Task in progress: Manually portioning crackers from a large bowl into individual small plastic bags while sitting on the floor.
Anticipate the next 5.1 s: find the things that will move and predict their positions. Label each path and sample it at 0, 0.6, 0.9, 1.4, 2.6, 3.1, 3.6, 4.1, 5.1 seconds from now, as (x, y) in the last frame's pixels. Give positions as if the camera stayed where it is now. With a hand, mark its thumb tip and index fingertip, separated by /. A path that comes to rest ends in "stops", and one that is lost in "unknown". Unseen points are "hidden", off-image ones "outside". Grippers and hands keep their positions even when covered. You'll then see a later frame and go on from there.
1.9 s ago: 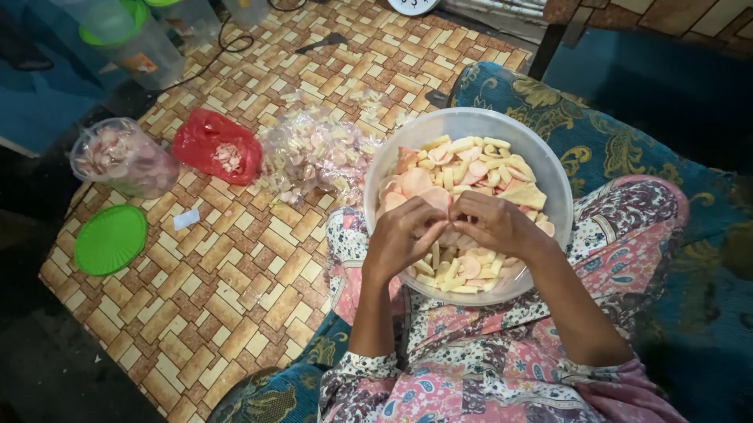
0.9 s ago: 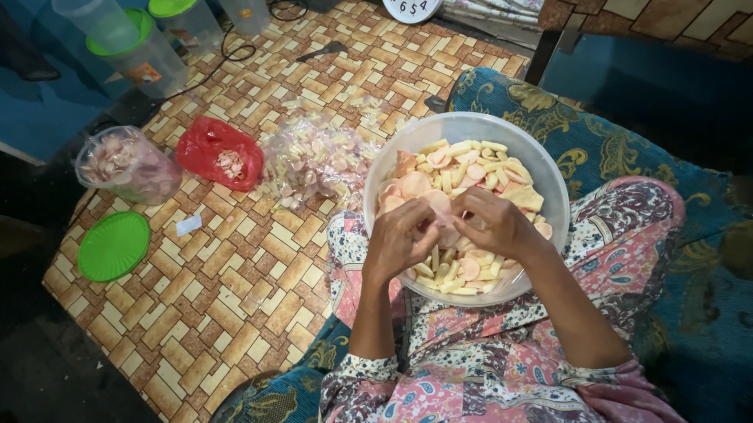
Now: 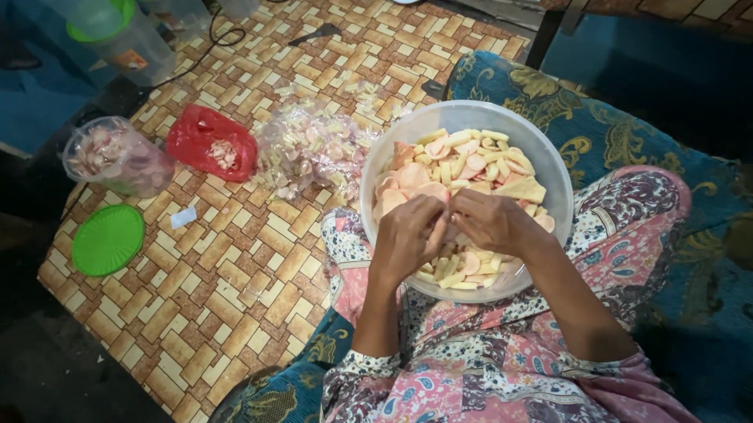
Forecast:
large clear tub of mixed crackers: (466, 201) (466, 201) (466, 201) (466, 201) (467, 199) (468, 198) (468, 199) (428, 140) (145, 219)
small clear plastic bag: (449, 221) (451, 219) (451, 210) (453, 214) (489, 225) (274, 205) stops
left hand: (445, 217)/(442, 219) (445, 220)/(438, 224) (440, 209)/(433, 219) (444, 211)/(438, 219) (377, 191)/(356, 167) (372, 191)/(361, 172) (375, 190)/(374, 179) (244, 124)/(246, 108) outside
right hand: (450, 218)/(454, 218) (454, 213)/(467, 219) (463, 200)/(469, 206) (460, 202)/(451, 209) (520, 201)/(524, 197) (543, 198)/(577, 162) (546, 211)/(565, 169) (555, 142)/(565, 52) (266, 152)/(242, 84)

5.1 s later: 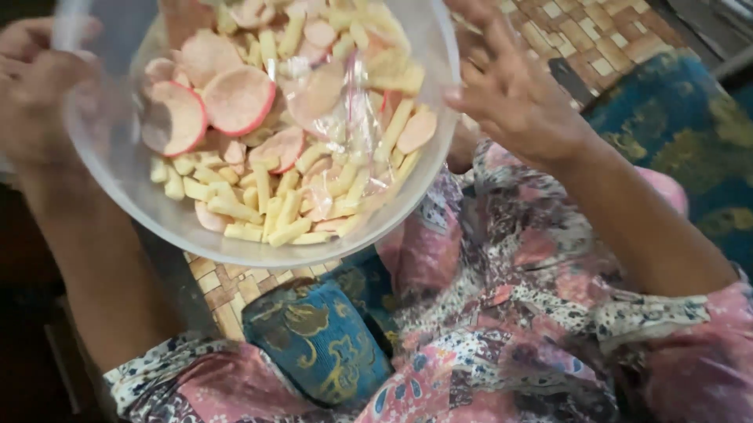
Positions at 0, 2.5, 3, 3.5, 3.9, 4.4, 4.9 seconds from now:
large clear tub of mixed crackers: (261, 100) outside (298, 24) (324, 57) (326, 58) (329, 51) (329, 49)
left hand: (91, 64)/(96, 32) outside outside (288, 33)/(295, 24) (292, 28)/(300, 19) (295, 21)/(303, 12) (294, 14)/(293, 4)

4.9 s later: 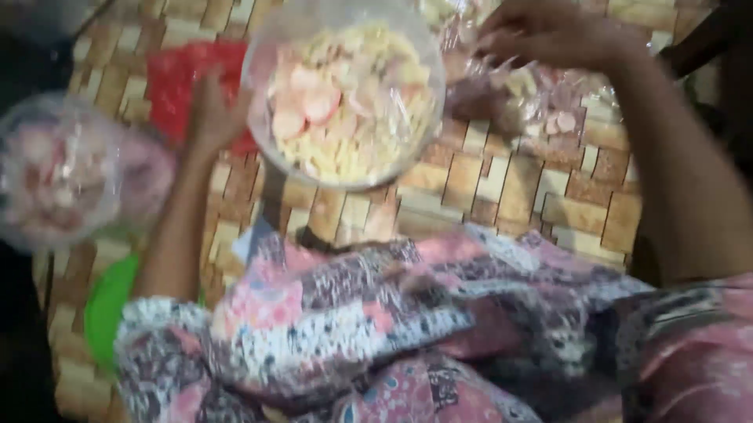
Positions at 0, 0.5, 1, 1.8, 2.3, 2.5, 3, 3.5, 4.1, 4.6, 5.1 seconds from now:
large clear tub of mixed crackers: (344, 92) (342, 179) (333, 139) (362, 132) (374, 138) (366, 134) (354, 132) (357, 127) (360, 116) (365, 120) (353, 138)
red plastic bag: (188, 88) (188, 88) (188, 88) (188, 88) (238, 110) (239, 107) (255, 88) (241, 81) (195, 90) stops
clear zip bag with red line: hidden hidden hidden hidden hidden hidden (196, 140) (196, 140) (209, 140) (179, 143) (251, 106)
left hand: (247, 84)/(225, 73) (258, 218)/(251, 196) (188, 379)/(201, 333) (224, 159)/(226, 152) (211, 99)/(199, 95) (205, 123)/(166, 123) (279, 86)/(280, 78) (233, 90)/(233, 70) (222, 156)/(199, 117) (182, 146)/(177, 128) (244, 128)/(244, 92)
right hand: (489, 47)/(481, 46) (548, 211)/(533, 163) (378, 215)/(366, 185) (390, 218)/(378, 203) (401, 224)/(401, 230) (385, 229)/(403, 229) (394, 234)/(393, 219) (392, 235)/(392, 219) (393, 219)/(395, 215) (392, 222)/(393, 214) (384, 234)/(387, 211)

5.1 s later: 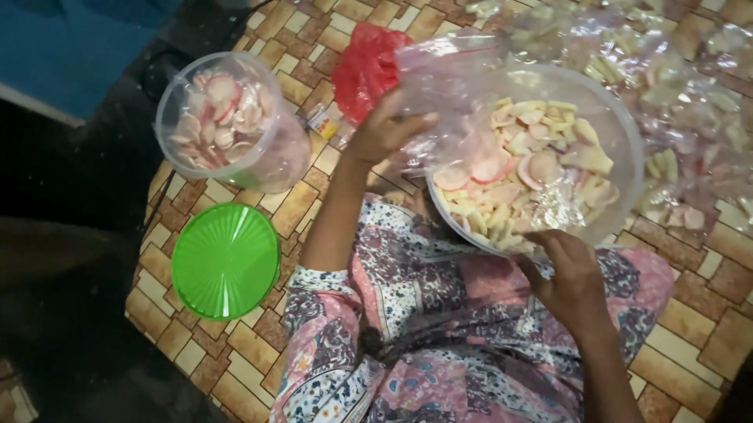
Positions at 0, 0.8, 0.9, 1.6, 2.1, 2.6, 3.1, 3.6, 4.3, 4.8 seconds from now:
large clear tub of mixed crackers: (535, 161) (532, 156) (533, 155) (540, 155) (538, 158) (535, 158) (561, 175) (572, 184) (578, 180) (576, 194)
red plastic bag: (369, 71) (369, 71) (369, 71) (369, 71) (369, 71) (369, 71) (391, 83) (376, 52) (332, 65) (337, 73)
clear zip bag with red line: (449, 103) (558, 157) stops
clear packet with yellow and white label: (326, 123) hidden hidden (338, 133) (347, 131) (338, 146) stops
left hand: (435, 120)/(443, 89) (342, 93)/(345, 83) (333, 115)/(337, 115) (352, 143)/(347, 146) (341, 131)/(340, 129) (324, 135)/(328, 119) (367, 100)/(376, 104) (314, 32)/(311, 28) (383, 60)/(401, 48) (449, 85)/(463, 67)
right hand: (514, 261)/(524, 240) (511, 254)/(519, 243) (512, 252)/(520, 242) (510, 249)/(522, 239) (508, 252)/(521, 242) (510, 251)/(521, 240) (531, 280)/(536, 270) (545, 281)/(546, 275) (549, 279)/(552, 273) (543, 286)/(544, 275)

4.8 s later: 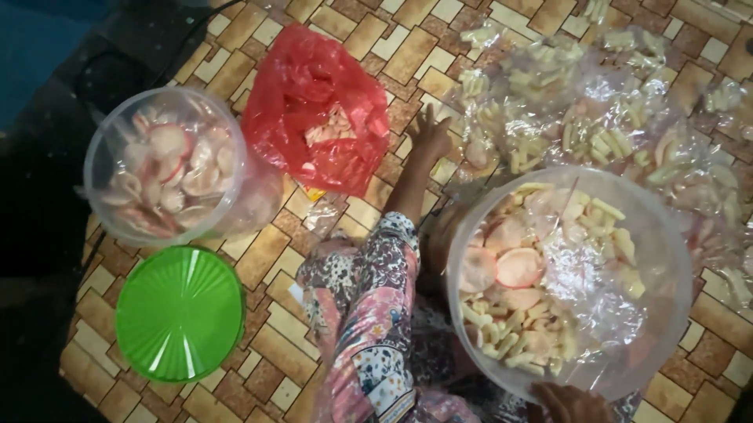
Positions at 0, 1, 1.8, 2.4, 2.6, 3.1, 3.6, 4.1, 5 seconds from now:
large clear tub of mixed crackers: (568, 286) (546, 263) (524, 281) (505, 277) (508, 264) (513, 268) stops
clear zip bag with red line: (588, 276) (588, 276) (588, 276) (588, 276) (588, 276) (505, 249) (500, 241) (511, 250) (513, 252)
left hand: (437, 138)/(452, 117) (442, 150)/(446, 136) (466, 248)/(468, 222) (425, 208)/(429, 192) (439, 205)/(439, 190) (488, 235)/(495, 233) (490, 234)/(497, 221) (486, 241)/(493, 204) (481, 254)/(480, 216)
right hand: (530, 398)/(532, 388) (519, 383)/(520, 371) (500, 413)/(516, 397) (516, 412)/(528, 398) (541, 375)/(551, 371) (518, 254)/(529, 233) (510, 230)/(517, 216) (533, 226)/(540, 221) (535, 221)/(566, 197)

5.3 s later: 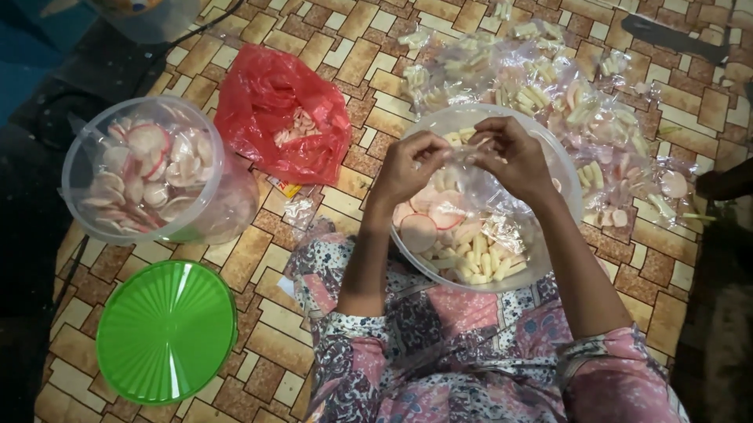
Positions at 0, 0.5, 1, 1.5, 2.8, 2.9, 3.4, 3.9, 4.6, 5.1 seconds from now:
clear zip bag with red line: (474, 176) (477, 176) (479, 182) (464, 167) (466, 147) (474, 156) (469, 191) (464, 189) (467, 180) (472, 178)
left hand: (448, 154)/(450, 148) (445, 155)/(443, 160) (467, 170)/(460, 138) (427, 133)/(431, 133) (425, 145)/(417, 130) (441, 155)/(442, 149) (473, 172)/(470, 159) (465, 163)/(463, 168) (450, 163)/(458, 138) (452, 163)/(458, 145)
right hand: (471, 156)/(481, 126) (490, 135)/(488, 140) (493, 150)/(492, 152) (483, 156)/(488, 147) (496, 141)/(497, 141) (493, 144)/(494, 144) (461, 173)/(473, 167) (474, 163)/(482, 162) (490, 153)/(478, 164) (493, 151)/(480, 170)

